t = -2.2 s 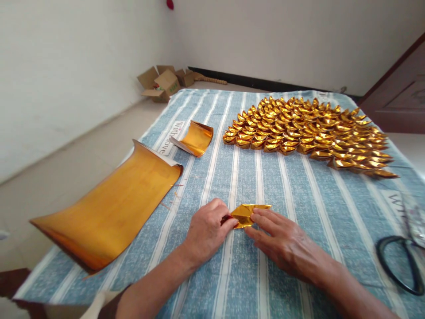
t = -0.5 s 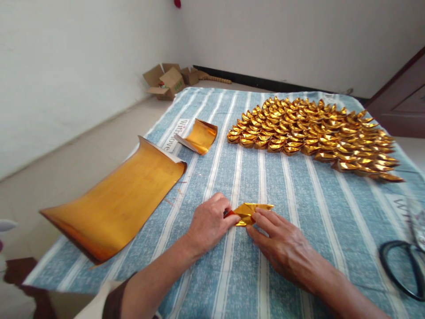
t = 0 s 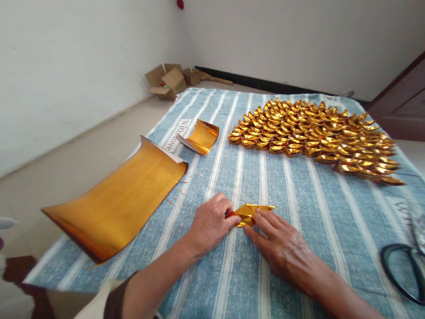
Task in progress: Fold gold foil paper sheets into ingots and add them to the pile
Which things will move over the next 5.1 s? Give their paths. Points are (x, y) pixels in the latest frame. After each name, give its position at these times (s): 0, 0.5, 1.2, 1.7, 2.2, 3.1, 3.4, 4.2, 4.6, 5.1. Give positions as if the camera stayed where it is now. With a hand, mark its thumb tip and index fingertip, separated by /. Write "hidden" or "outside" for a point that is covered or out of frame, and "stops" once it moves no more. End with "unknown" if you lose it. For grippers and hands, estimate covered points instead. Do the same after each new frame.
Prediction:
left hand: (237, 217)/(230, 220) (232, 220)/(230, 223) (228, 218)/(225, 227) (228, 219)/(222, 227) stops
right hand: (256, 238)/(244, 231) (255, 237)/(244, 230) (257, 237)/(243, 230) (256, 237)/(243, 231) (271, 229)/(257, 210) (254, 242)/(243, 232) stops

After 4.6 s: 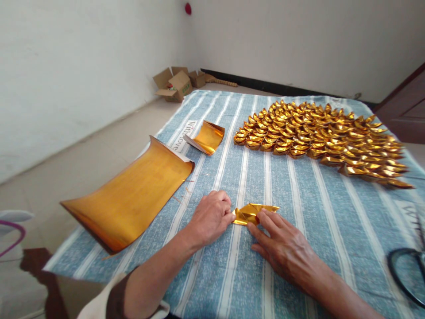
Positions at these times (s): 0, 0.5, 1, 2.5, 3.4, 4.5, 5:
left hand: (233, 215)/(226, 223) (233, 215)/(226, 223) (230, 214)/(225, 220) (259, 267)/(248, 228) (228, 248)/(224, 223) (248, 246)/(247, 222) (243, 224)/(250, 210)
right hand: (255, 240)/(248, 227) (254, 241)/(248, 227) (254, 241)/(248, 228) (254, 240)/(249, 228) (253, 241)/(249, 230) (270, 228)/(257, 224) (273, 217)/(265, 217)

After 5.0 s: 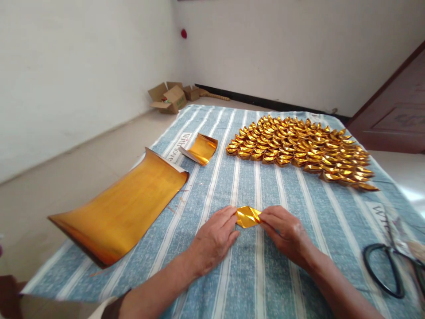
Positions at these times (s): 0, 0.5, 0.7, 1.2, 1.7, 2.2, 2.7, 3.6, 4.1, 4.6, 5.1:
left hand: (237, 231)/(242, 217) (240, 217)/(242, 215) (241, 217)/(243, 218) (240, 219)/(245, 215) (247, 223)/(253, 217) (244, 222)/(254, 217) (244, 221)/(254, 218) (241, 216)/(252, 209) (238, 218)/(249, 211) stops
right hand: (264, 222)/(257, 223) (264, 226)/(258, 222) (265, 223)/(257, 221) (264, 222)/(255, 217) (263, 221)/(253, 213) (263, 220)/(253, 211) stops

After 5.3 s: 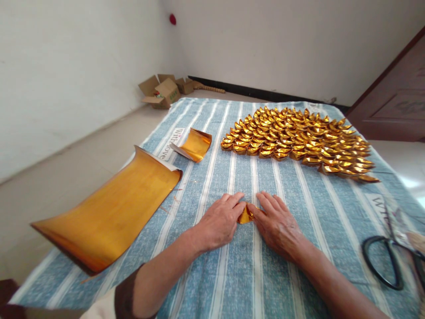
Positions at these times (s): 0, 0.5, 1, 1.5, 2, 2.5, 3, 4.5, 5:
small folded gold foil paper: (246, 214) (245, 213) (244, 213) (244, 212) (244, 210) (248, 213) (249, 211) (239, 222) (240, 224)
left hand: (235, 217)/(246, 209) (236, 216)/(246, 209) (239, 214)/(243, 210) (249, 224)/(251, 216) (248, 225)/(251, 215) (249, 225)/(252, 217) (247, 223)/(252, 217) (230, 225)/(238, 224) (230, 220)/(235, 222)
right hand: (258, 217)/(248, 205) (257, 217)/(246, 205) (257, 217)/(248, 206) (257, 220)/(248, 207) (256, 220)/(247, 206) (256, 221)/(250, 205) (259, 214)/(259, 210) (256, 229)/(256, 240) (252, 223)/(251, 232)

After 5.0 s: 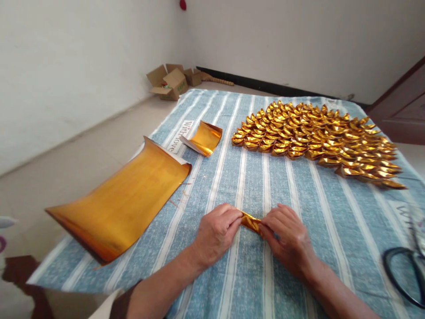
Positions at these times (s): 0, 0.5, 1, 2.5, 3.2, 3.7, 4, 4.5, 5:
small folded gold foil paper: (250, 222) (251, 222) (247, 221) (251, 227) (254, 219) (246, 213) (245, 213) (247, 214) (248, 218)
left hand: (240, 218)/(245, 220) (240, 216)/(243, 220) (237, 215)/(241, 217) (244, 224)/(241, 223) (246, 213)/(254, 205) (245, 211)/(256, 192) (246, 215)/(247, 213) (246, 213)/(241, 222) (246, 218)/(244, 229)
right hand: (263, 222)/(262, 231) (264, 226)/(262, 236) (259, 227)/(253, 224) (261, 226)/(258, 225) (261, 219)/(262, 221) (252, 213)/(247, 218) (255, 212)/(254, 222) (251, 216)/(248, 219) (254, 217)/(250, 227)

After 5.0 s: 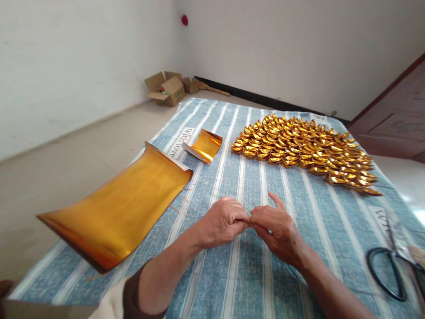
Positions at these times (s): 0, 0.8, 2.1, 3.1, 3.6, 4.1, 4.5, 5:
small folded gold foil paper: (250, 222) (251, 225) (246, 203) (245, 210) (246, 213) (246, 212) (246, 209) (246, 205)
left hand: (248, 222)/(246, 233) (246, 222)/(247, 231) (247, 202)/(246, 207) (240, 209)/(244, 207) (247, 215)/(248, 213) (247, 217)/(248, 213) (246, 218)/(247, 214) (243, 219)/(246, 214)
right hand: (256, 221)/(252, 231) (253, 222)/(253, 233) (264, 211)/(264, 201) (250, 228)/(245, 231) (250, 230)/(248, 226) (250, 230)/(248, 225) (252, 225)/(247, 224) (251, 216)/(249, 222)

